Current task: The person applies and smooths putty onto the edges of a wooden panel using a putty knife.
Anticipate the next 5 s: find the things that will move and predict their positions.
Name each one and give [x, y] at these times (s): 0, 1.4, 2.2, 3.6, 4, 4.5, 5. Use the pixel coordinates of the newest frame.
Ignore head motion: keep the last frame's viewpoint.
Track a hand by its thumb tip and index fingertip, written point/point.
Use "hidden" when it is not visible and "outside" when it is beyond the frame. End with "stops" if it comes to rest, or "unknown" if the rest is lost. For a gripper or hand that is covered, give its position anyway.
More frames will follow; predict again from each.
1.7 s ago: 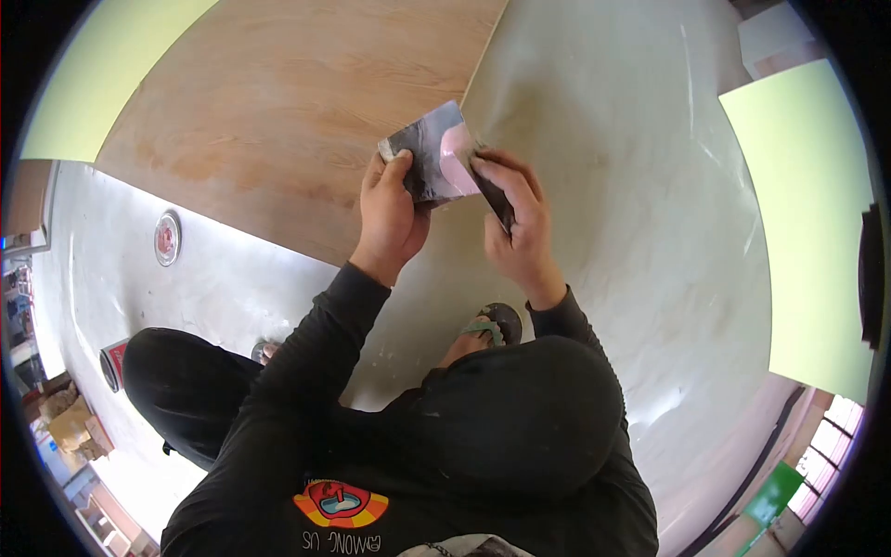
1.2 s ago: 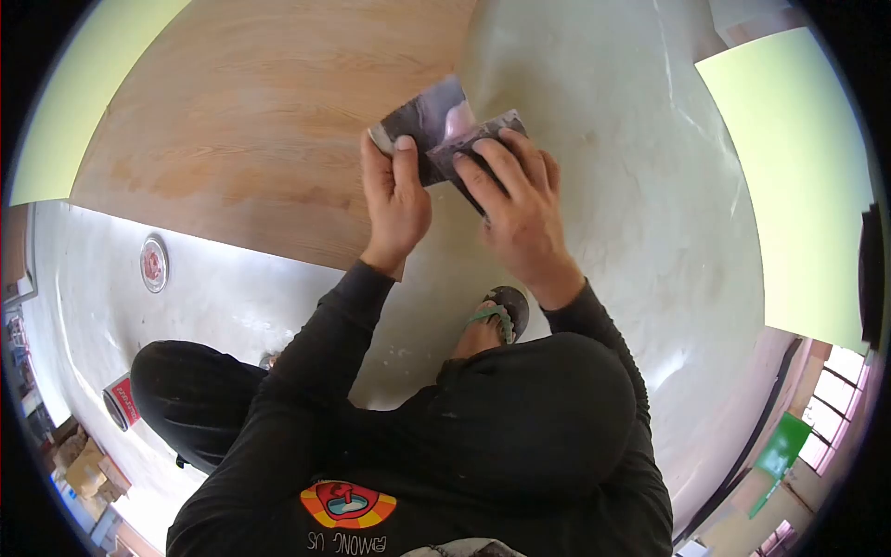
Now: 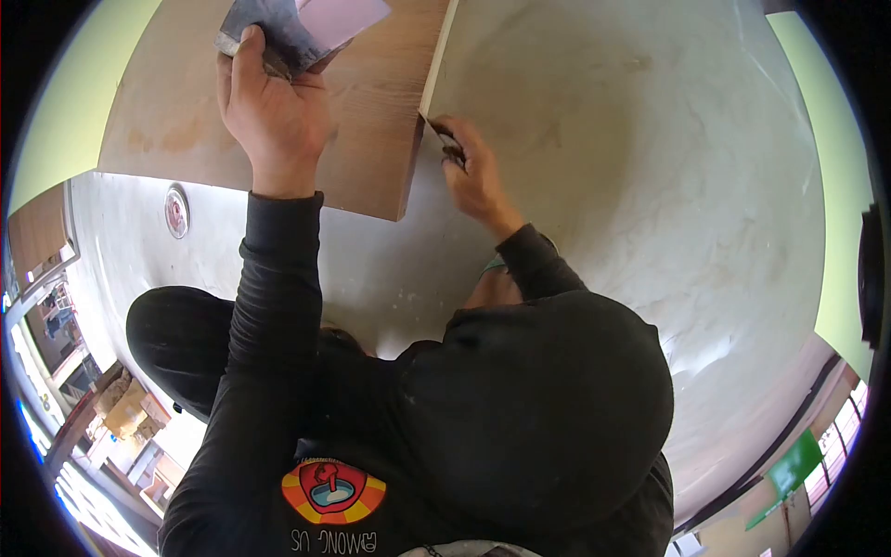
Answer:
wide metal scraper with pink putty: [295, 25] [270, 53] [279, 53] [510, 47] [594, 108] [535, 37] [490, 39]
small black-handled putty knife: [443, 138] [432, 141] [418, 203] [634, 131] [678, 266] [657, 386] [474, 230]
left hand: [247, 32]/[256, 1] [218, 53]/[227, 20] [230, 46]/[246, 17] [440, 33]/[458, 10] [533, 62]/[578, 46] outside [437, 11]/[490, 5]
right hand: [451, 158]/[435, 122] [433, 165]/[422, 129] [419, 220]/[414, 186] [658, 165]/[654, 112] [658, 280]/[689, 220] [600, 419]/[638, 393] [468, 254]/[481, 215]

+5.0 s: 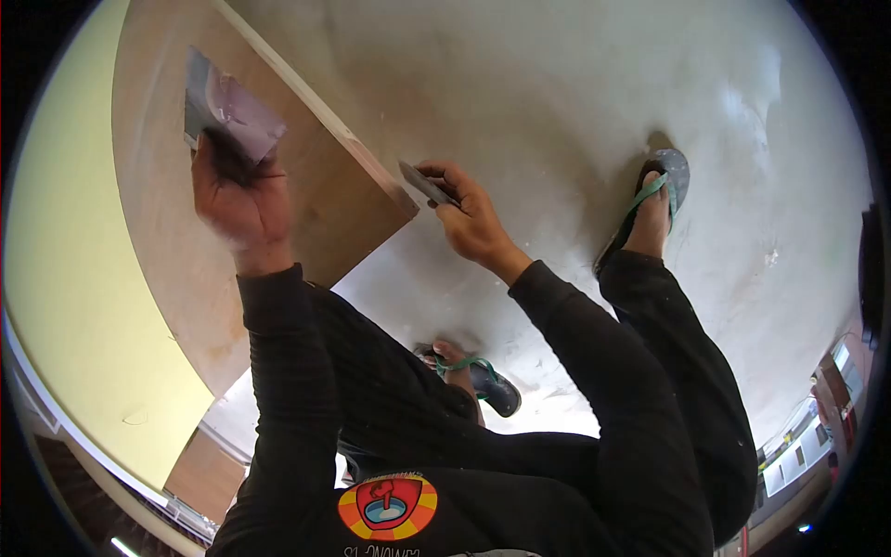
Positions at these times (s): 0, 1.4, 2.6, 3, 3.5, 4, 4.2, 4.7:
wide metal scraper with pink putty: [230, 116] [225, 123] [215, 130] stops
small black-handled putty knife: [426, 185] [452, 220] [423, 197] [435, 201] [405, 140] [427, 204] [459, 229] [355, 140]
right hand: [444, 205]/[416, 172] [480, 230]/[443, 217] [458, 207]/[419, 194] [454, 223]/[430, 191] [422, 155]/[389, 131] [460, 214]/[422, 200] [483, 246]/[444, 231] [375, 153]/[346, 132]

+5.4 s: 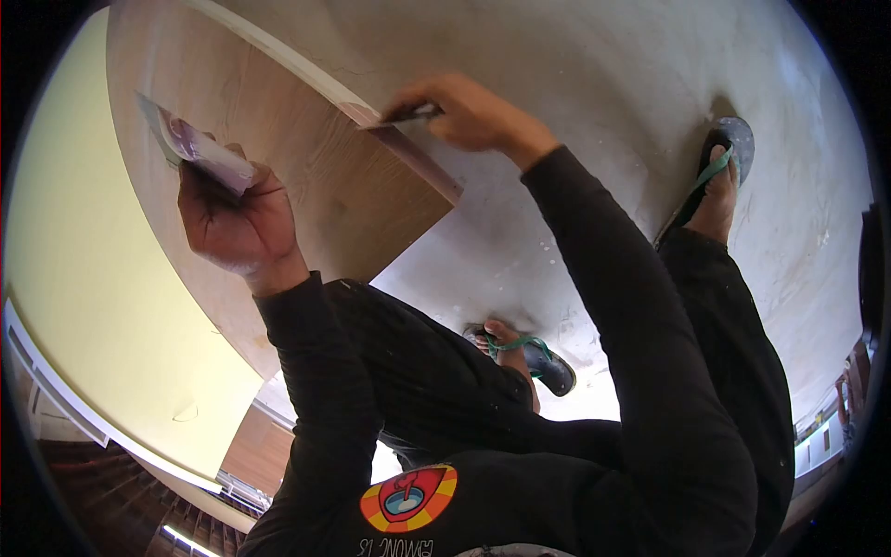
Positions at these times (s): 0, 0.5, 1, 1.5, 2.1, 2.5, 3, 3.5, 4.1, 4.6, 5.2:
wide metal scraper with pink putty: [196, 149] [222, 136] [306, 111] [229, 114] [173, 153] [177, 148] [179, 148] [178, 149] [177, 149] [179, 145] [181, 142]
small black-handled putty knife: [404, 117] [519, 206] [333, 99] [288, 91] [328, 76] [362, 44] [391, 105] [370, 124] [398, 107] [371, 98] [344, 71]
left hand: [181, 177]/[186, 137] [197, 170]/[196, 125] [276, 125]/[292, 87] [216, 150]/[207, 128] [152, 193]/[149, 164] [156, 183]/[154, 157] [160, 185]/[157, 151] unknown
right hand: [444, 121]/[391, 115] [547, 224]/[497, 211] [403, 110]/[307, 108] [368, 106]/[274, 106] [364, 84]/[321, 69] [382, 59]/[336, 49] [428, 103]/[373, 101] [410, 118]/[364, 110] [430, 107]/[380, 109] [397, 107]/[357, 95] [374, 73]/[329, 74]

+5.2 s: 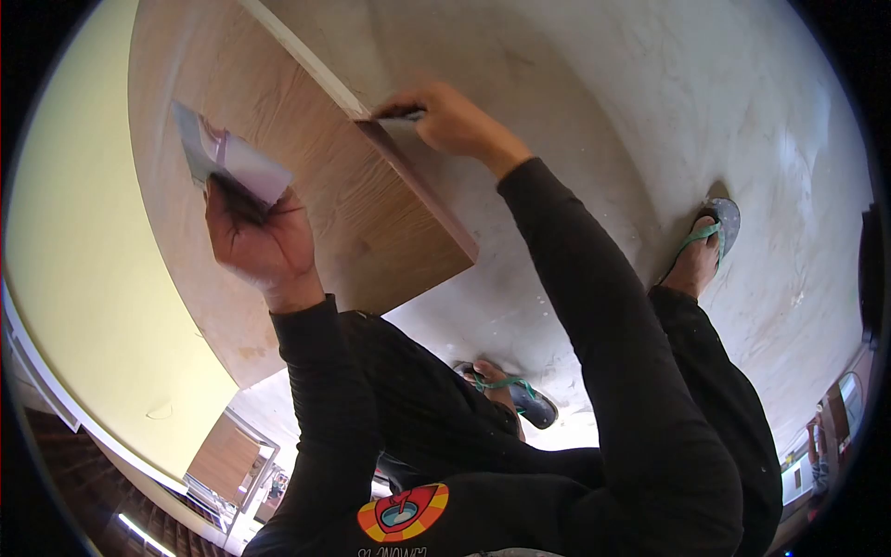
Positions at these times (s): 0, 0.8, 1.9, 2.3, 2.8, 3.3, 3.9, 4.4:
wide metal scraper with pink putty: [231, 160] [232, 162] [235, 156] [235, 160] [237, 156] [285, 151] [203, 259] [128, 299]
small black-handled putty knife: [393, 116] [382, 157] [410, 162] [390, 85] [444, 174] [550, 224] [166, 420] [76, 457]
left hand: [204, 189]/[210, 154] [205, 188]/[210, 154] [209, 184]/[213, 147] [207, 186]/[212, 150] [209, 184]/[216, 148] [237, 191]/[246, 153] [199, 276]/[185, 242] [144, 310]/[127, 289]
right hand: [421, 123]/[377, 114] [414, 162]/[377, 144] [436, 175]/[404, 154] [410, 97]/[364, 78] [483, 179]/[432, 171] [563, 252]/[527, 231] [217, 454]/[148, 414] [150, 519]/[98, 469]

